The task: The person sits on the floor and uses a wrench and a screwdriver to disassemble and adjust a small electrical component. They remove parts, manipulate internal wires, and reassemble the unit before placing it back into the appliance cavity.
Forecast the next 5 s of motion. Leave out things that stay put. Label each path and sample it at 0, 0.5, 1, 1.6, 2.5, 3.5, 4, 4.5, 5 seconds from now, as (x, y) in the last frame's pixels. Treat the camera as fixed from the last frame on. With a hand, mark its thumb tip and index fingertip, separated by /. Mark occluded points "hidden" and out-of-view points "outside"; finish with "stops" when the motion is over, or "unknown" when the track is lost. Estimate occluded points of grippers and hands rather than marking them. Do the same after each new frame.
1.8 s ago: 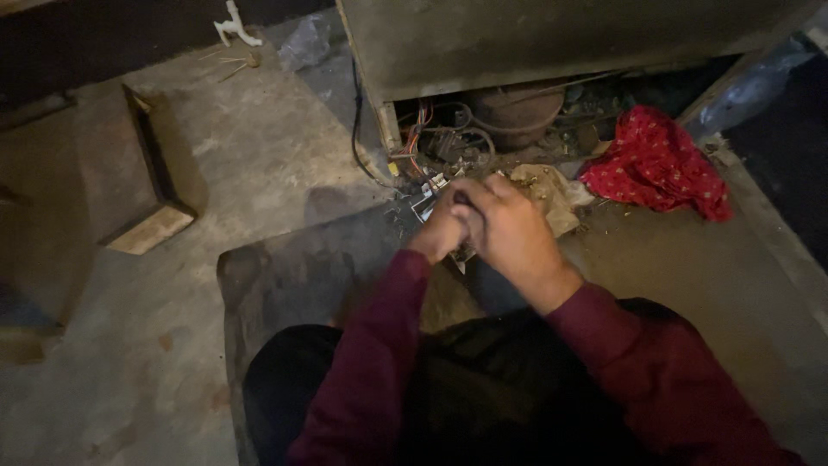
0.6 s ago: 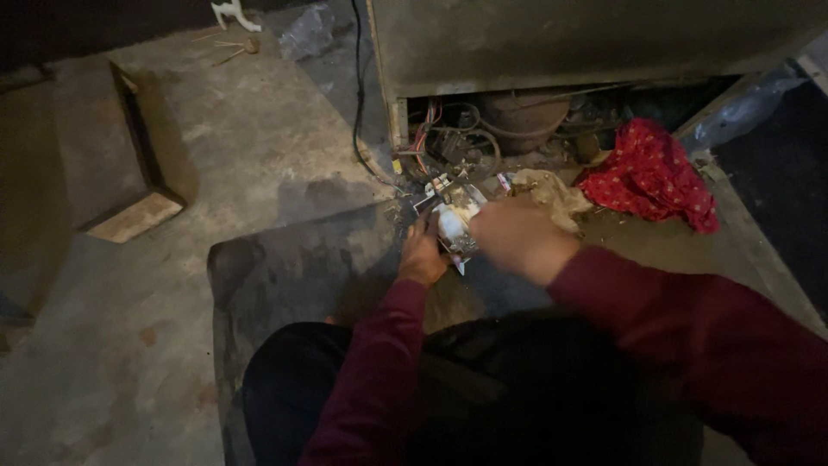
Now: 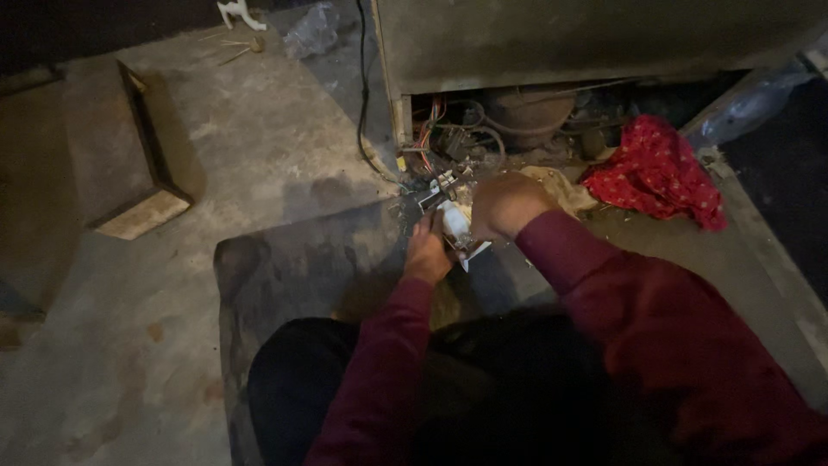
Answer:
red-handled screwdriver: hidden (528, 255) (562, 234) (545, 245) (544, 250) (542, 252) (543, 255) (536, 263) hidden
white plastic housing: (459, 225) (469, 221) (470, 223) (470, 234) (451, 204) (466, 213) (467, 212) (467, 214) (471, 220)
circuit board with wires: (439, 189) (440, 186) (442, 188) (439, 204) (413, 205) (427, 208) stops
left hand: (460, 259)/(438, 210) (461, 255)/(437, 208) (445, 228)/(419, 205) (431, 224)/(424, 219) (420, 215)/(403, 206) (438, 233)/(414, 203) (439, 232)/(418, 212) (437, 231)/(428, 227) (451, 225)/(433, 240)
right hand: (490, 230)/(498, 223) (545, 252)/(556, 261) (568, 260)/(565, 266) (551, 273)/(560, 269) (543, 268)/(553, 265) (541, 273)/(554, 271) (549, 286)/(560, 272) (534, 269)/(552, 281) (501, 278)/(526, 234)

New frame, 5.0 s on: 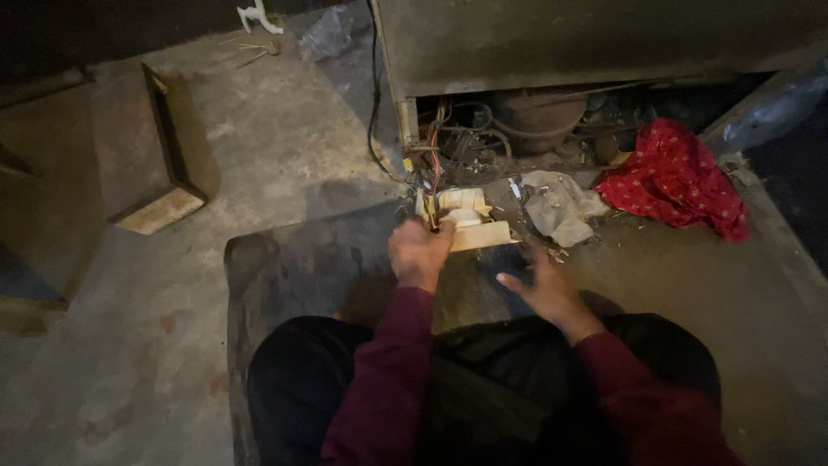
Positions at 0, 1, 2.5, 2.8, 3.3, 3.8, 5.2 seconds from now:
white plastic housing: (471, 219) (487, 209) (475, 181) (460, 146) (479, 110) (426, 127) (456, 144)
circuit board with wires: (428, 207) (441, 212) (440, 190) (439, 176) (437, 152) hidden hidden
left hand: (450, 224)/(433, 239) (440, 240)/(441, 229) (453, 222)/(443, 161) (457, 171)/(443, 137) (478, 180)/(451, 150) (465, 184)/(473, 173) (480, 192)/(480, 187)
right hand: (501, 278)/(529, 233) (518, 229)/(508, 223) (536, 194)/(498, 206) (519, 159)/(495, 165) (488, 153)/(541, 114) (438, 149)/(423, 94) (482, 178)/(510, 142)

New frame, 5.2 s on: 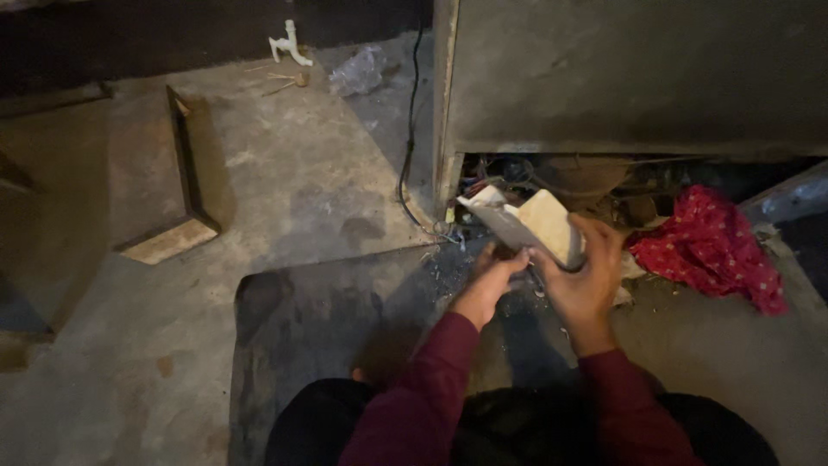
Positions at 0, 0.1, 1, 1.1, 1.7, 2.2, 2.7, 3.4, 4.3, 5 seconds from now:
white plastic housing: (528, 225) (537, 221) (482, 285) (478, 287) (519, 309) stops
circuit board with wires: hidden (484, 236) (526, 254) (526, 254) (522, 258) (516, 265) stops
black power cord: (409, 149) (409, 149) (407, 149) (409, 151) (434, 168) (402, 167) (422, 169) (428, 175) stops
left hand: (519, 252)/(517, 246) (509, 245)/(506, 244) (453, 239)/(447, 224) (461, 241)/(449, 229) (492, 278)/(485, 276) (498, 274)/(484, 264) (490, 271)/(490, 267) (493, 274)/(493, 274) (506, 283)/(491, 263) (504, 282)/(503, 275)
right hand: (535, 249)/(572, 217) (542, 250)/(583, 221) (526, 319)/(513, 299) (522, 321)/(512, 299) (550, 294)/(566, 270) (524, 290)/(538, 280) (522, 295)/(533, 280) (517, 309)/(514, 300) (520, 304)/(520, 301) (527, 292)/(530, 288)

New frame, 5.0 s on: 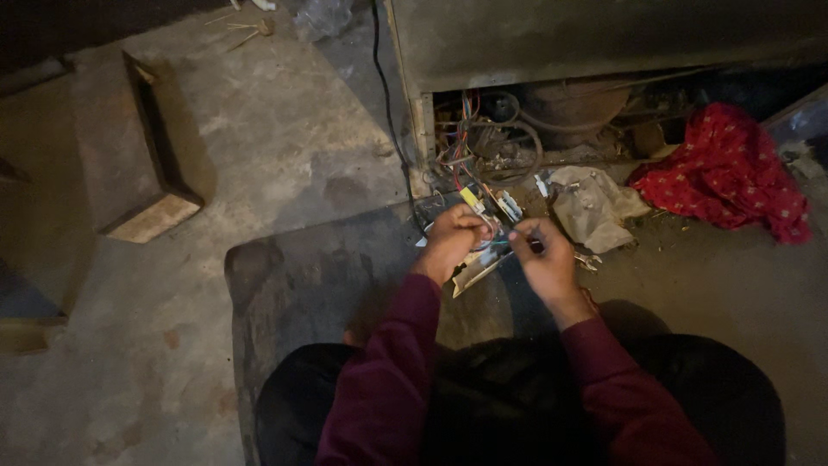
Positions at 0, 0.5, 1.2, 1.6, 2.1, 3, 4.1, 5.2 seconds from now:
black power cord: (391, 123) (393, 124) (395, 126) (383, 126) (392, 126) (409, 126) (406, 126) (381, 125)
left hand: (489, 228)/(488, 220) (484, 229)/(487, 219) (489, 223)/(490, 217) (472, 258)/(483, 243) (486, 224)/(490, 225) (480, 215)/(477, 201) (476, 238)/(471, 237) (478, 238)/(481, 233)
right hand: (512, 235)/(517, 231) (514, 236)/(519, 232) (516, 234)/(518, 227) (528, 227)/(530, 221) (512, 237)/(510, 230) (505, 244)/(496, 227) (502, 242)/(498, 230) (498, 243)/(498, 226)

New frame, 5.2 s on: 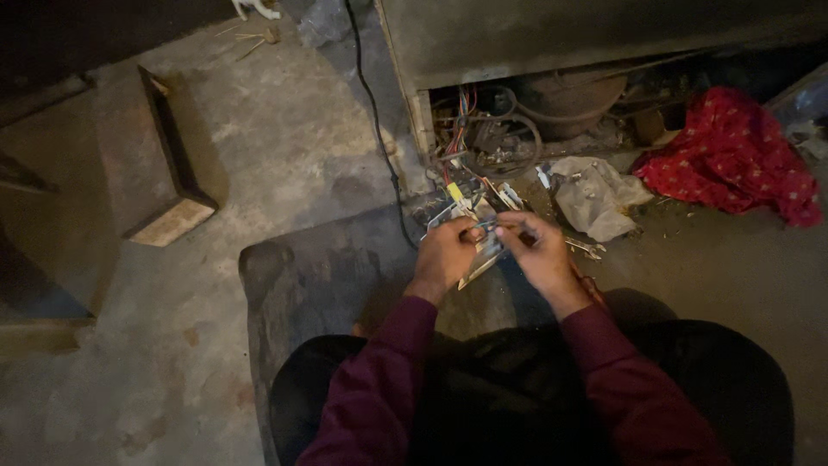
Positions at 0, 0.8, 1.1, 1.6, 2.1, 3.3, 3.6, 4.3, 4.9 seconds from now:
circuit board with wires: (505, 199) (503, 199) (504, 198) (504, 198) (503, 198) (485, 194) (464, 192) (456, 184) (456, 185)
black power cord: (376, 124) (394, 125) (371, 125) (406, 129) (411, 147) (388, 136) (348, 104) stops
left hand: (476, 230)/(480, 225) (478, 228)/(487, 229) (465, 224)/(469, 219) (473, 242)/(485, 229) (476, 249)/(483, 240) (446, 191)/(440, 189) (443, 184)/(437, 180) (436, 173)/(434, 150) (437, 185)/(435, 153)
right hand: (497, 234)/(497, 218) (500, 229)/(500, 214) (504, 229)/(503, 220) (508, 225)/(507, 216) (513, 222)/(513, 215) (504, 190)/(503, 180) (458, 164)/(459, 152) stops

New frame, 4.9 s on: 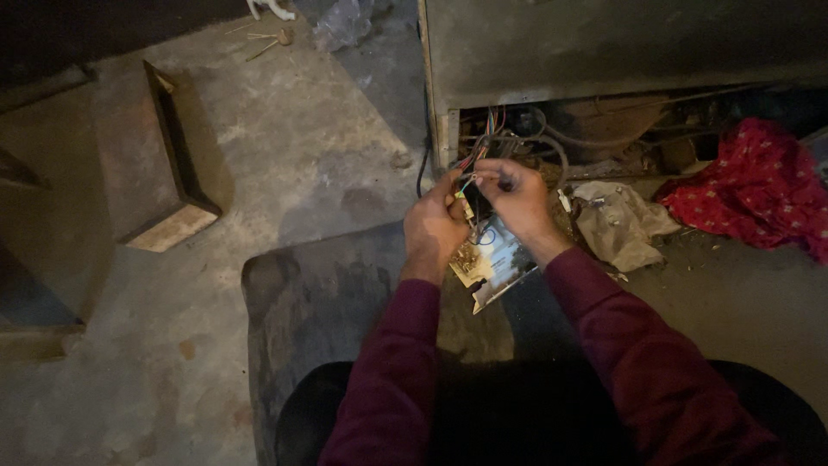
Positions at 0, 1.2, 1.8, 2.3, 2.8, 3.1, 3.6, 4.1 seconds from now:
left hand: (458, 203)/(457, 170) (461, 199)/(454, 182) (461, 186)/(453, 175) (459, 176)/(455, 166) (467, 179)/(464, 171) (461, 176)/(461, 171) (461, 174)/(460, 166) (454, 181)/(465, 166)
right hand: (480, 182)/(478, 167) (479, 182)/(479, 173) (478, 182)/(478, 166) (489, 167)/(498, 143) (477, 177)/(477, 151) (480, 171)/(481, 158) (475, 172)/(493, 145) (480, 172)/(483, 149)

